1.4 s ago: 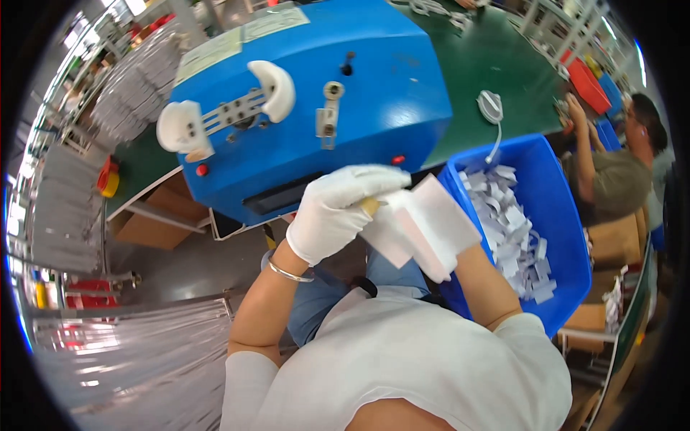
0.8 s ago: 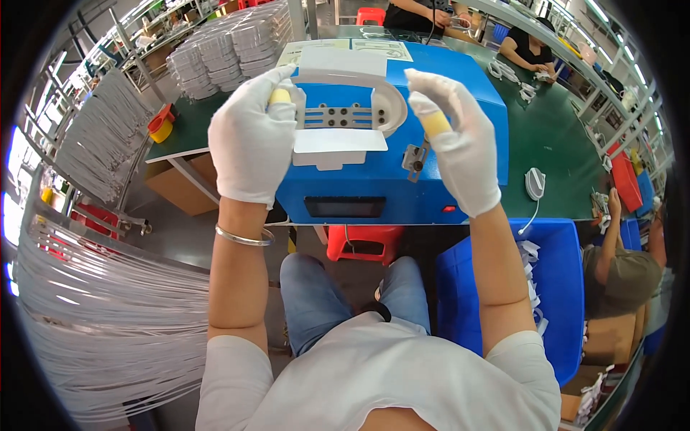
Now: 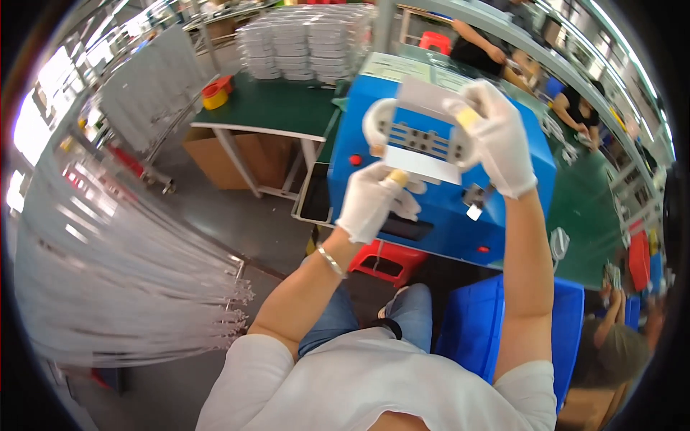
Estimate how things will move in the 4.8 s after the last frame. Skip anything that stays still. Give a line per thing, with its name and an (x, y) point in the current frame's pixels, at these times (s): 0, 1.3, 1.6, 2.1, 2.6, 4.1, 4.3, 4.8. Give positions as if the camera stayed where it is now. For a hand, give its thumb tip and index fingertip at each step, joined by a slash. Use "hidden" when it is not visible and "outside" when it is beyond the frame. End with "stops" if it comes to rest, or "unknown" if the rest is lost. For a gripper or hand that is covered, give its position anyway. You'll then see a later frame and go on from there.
white cable: hidden (253, 204) (390, 238) (448, 267) (456, 212) (553, 271) (566, 276) (562, 224)
left hand: (403, 169)/(414, 178) (418, 322)/(413, 317) (362, 241)/(360, 197) (343, 244)/(354, 261) (366, 144)/(368, 154) (291, 264)/(295, 262) (305, 291)/(317, 284) (379, 318)/(392, 312)
right hand: (451, 103)/(456, 110) (245, 244)/(238, 242) (484, 270)/(473, 270) (543, 269)/(547, 240) (527, 269)/(522, 275) (579, 187)/(577, 191) (594, 215)/(590, 216) (579, 244)/(574, 251)

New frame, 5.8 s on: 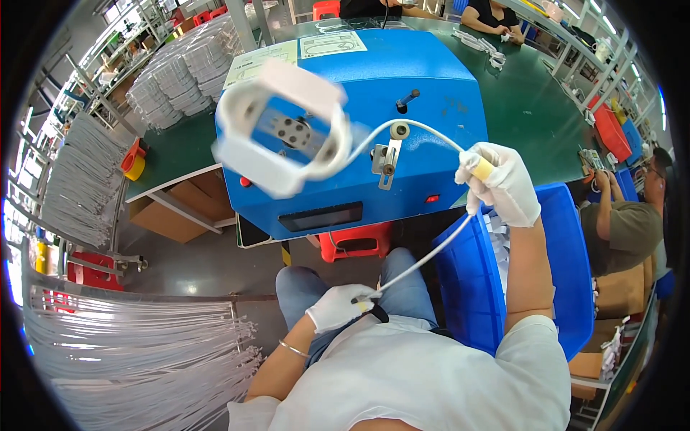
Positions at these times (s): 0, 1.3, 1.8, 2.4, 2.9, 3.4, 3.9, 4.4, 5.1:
white paper cable sleeve: (282, 127) (284, 126) (293, 123) (291, 123) (294, 123) (298, 121) (298, 121) (527, 139) (527, 139)
white cable: (431, 130) (288, 127) (301, 117) (294, 119) (294, 121) (287, 119) (278, 109) (524, 144) (524, 144)
left hand: (370, 305)/(375, 293) (214, 112)/(228, 106) (258, 109)/(258, 95) (263, 109)/(260, 86) (260, 107)/(256, 95) (228, 153)/(218, 123) (287, 264)/(277, 142) (290, 268)/(278, 221) (349, 248)/(349, 220)
right hand: (466, 148)/(466, 173) (331, 88)/(313, 85) (296, 70)/(297, 73) (292, 87)/(288, 79) (278, 86)/(297, 82) (299, 105)/(294, 89) (339, 81)/(327, 68) (537, 175)/(538, 167) (540, 224)/(536, 216)

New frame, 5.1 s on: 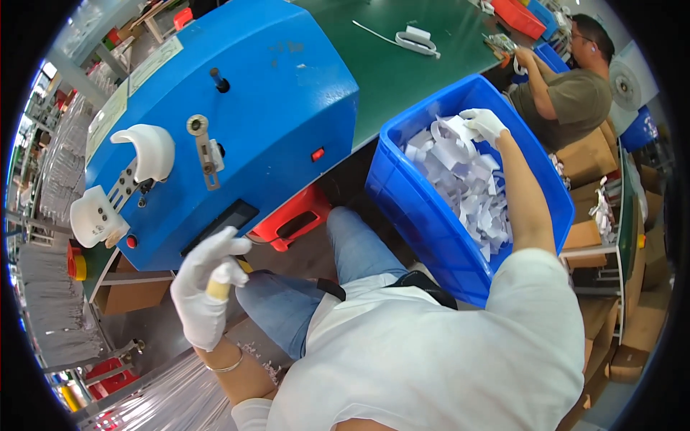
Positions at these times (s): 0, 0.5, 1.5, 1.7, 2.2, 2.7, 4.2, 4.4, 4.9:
white paper cable sleeve: (453, 135) (313, 186) (104, 192) stops
white cable: hidden hidden hidden hidden hidden (118, 374) (211, 191) (225, 159) (345, 160)
left hand: (231, 263)/(226, 230) (259, 193)/(209, 141) (139, 227)/(154, 214) (110, 279)/(104, 274) unknown
right hand: (467, 124)/(459, 118) (296, 101)/(275, 97) (107, 126)/(106, 116) (143, 83)/(133, 68) (158, 104)/(140, 94) (113, 342)/(83, 300) (336, 150)/(337, 152) (322, 126)/(322, 125) (355, 21)/(349, 29)

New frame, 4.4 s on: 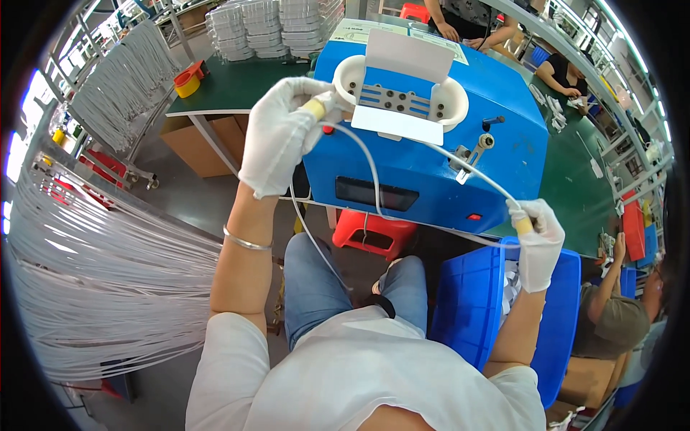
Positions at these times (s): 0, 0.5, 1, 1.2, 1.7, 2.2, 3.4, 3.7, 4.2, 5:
white cable: (474, 172) (523, 240) (533, 243) (542, 243) (544, 181) (506, 162) (398, 95) (394, 93) (404, 97) (402, 96)
left hand: (326, 94)/(329, 95) (340, 102)/(334, 98) (267, 159)/(258, 129) (292, 201)/(298, 182) (387, 290)/(396, 275) (377, 294)/(386, 281) (415, 39)/(432, 46) (337, 49)/(351, 45) (381, 67)/(385, 59) (379, 70)/(382, 53)
right hand: (514, 208)/(513, 208) (567, 168)/(560, 168) (564, 153)/(559, 154) (571, 174)/(565, 176) (559, 198)/(553, 206) (530, 179)/(522, 195) (433, 23)/(425, 8) (442, 71)/(434, 60) (421, 70)/(415, 70) (426, 66)/(412, 56)

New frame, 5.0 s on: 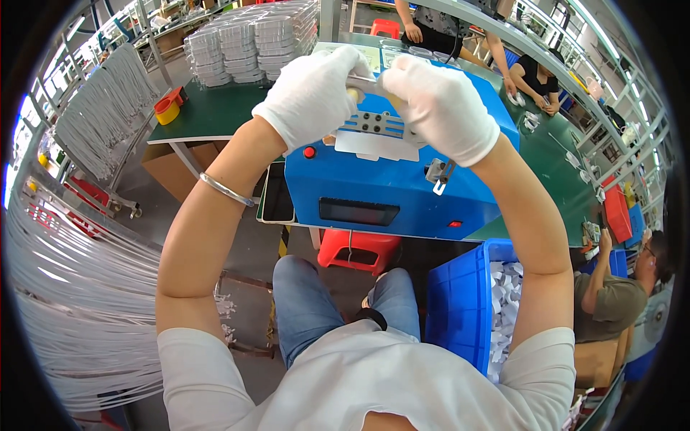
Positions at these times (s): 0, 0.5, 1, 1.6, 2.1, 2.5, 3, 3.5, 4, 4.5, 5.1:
white paper cable sleeve: (375, 116) (373, 115) (375, 116) (393, 97) (521, 181) stops
white cable: (377, 116) (378, 113) (372, 112) (444, 103) (525, 184) stops
white paper cable sleeve: hidden hidden hidden hidden hidden (526, 277) (484, 257) (387, 112) (382, 113) stops
left hand: (354, 94)/(356, 77) (327, 85)/(327, 61) (318, 150)/(327, 145) (423, 213)/(383, 117) (370, 221)/(359, 183) (391, 222)/(380, 192) (464, 244)/(465, 225) (328, 90)/(330, 70) (347, 151)/(353, 160) (179, 164)/(162, 154) (41, 246)/(43, 243)
right hand: (398, 87)/(385, 78) (385, 77)/(382, 82) (397, 104)/(387, 88) (462, 75)/(449, 73) (539, 246)/(538, 241) (533, 282)/(533, 282) (516, 237)/(508, 227) (453, 111)/(444, 97) (425, 89)/(420, 78) (458, 96)/(451, 79) (465, 123)/(457, 94)

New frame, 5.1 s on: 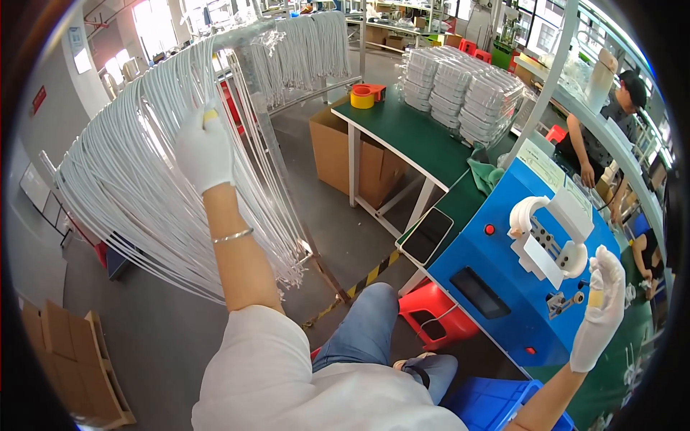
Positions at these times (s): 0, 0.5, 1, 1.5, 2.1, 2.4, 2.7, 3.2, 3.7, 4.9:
white cable: (207, 99) (374, 187) (526, 316) (496, 306) (562, 322) (567, 330) (569, 403) (575, 381) (605, 342) (555, 282)
left hand: (213, 108)/(213, 107) (470, 346)/(473, 347) (375, 209)/(375, 223) (520, 339)/(516, 348) (509, 209)/(506, 211) (509, 214)/(506, 216) (507, 217)/(505, 207) (435, 212)/(437, 178) (455, 340)/(471, 331) (516, 325)/(531, 319)
right hand: (597, 278)/(604, 254) (473, 279)/(462, 235) (568, 372)/(560, 347) (521, 376)/(522, 363) (566, 374)/(564, 371) (575, 371)/(571, 370) (617, 356)/(612, 357) (620, 333)/(616, 333) (607, 367)/(599, 371) (586, 335)/(578, 343)

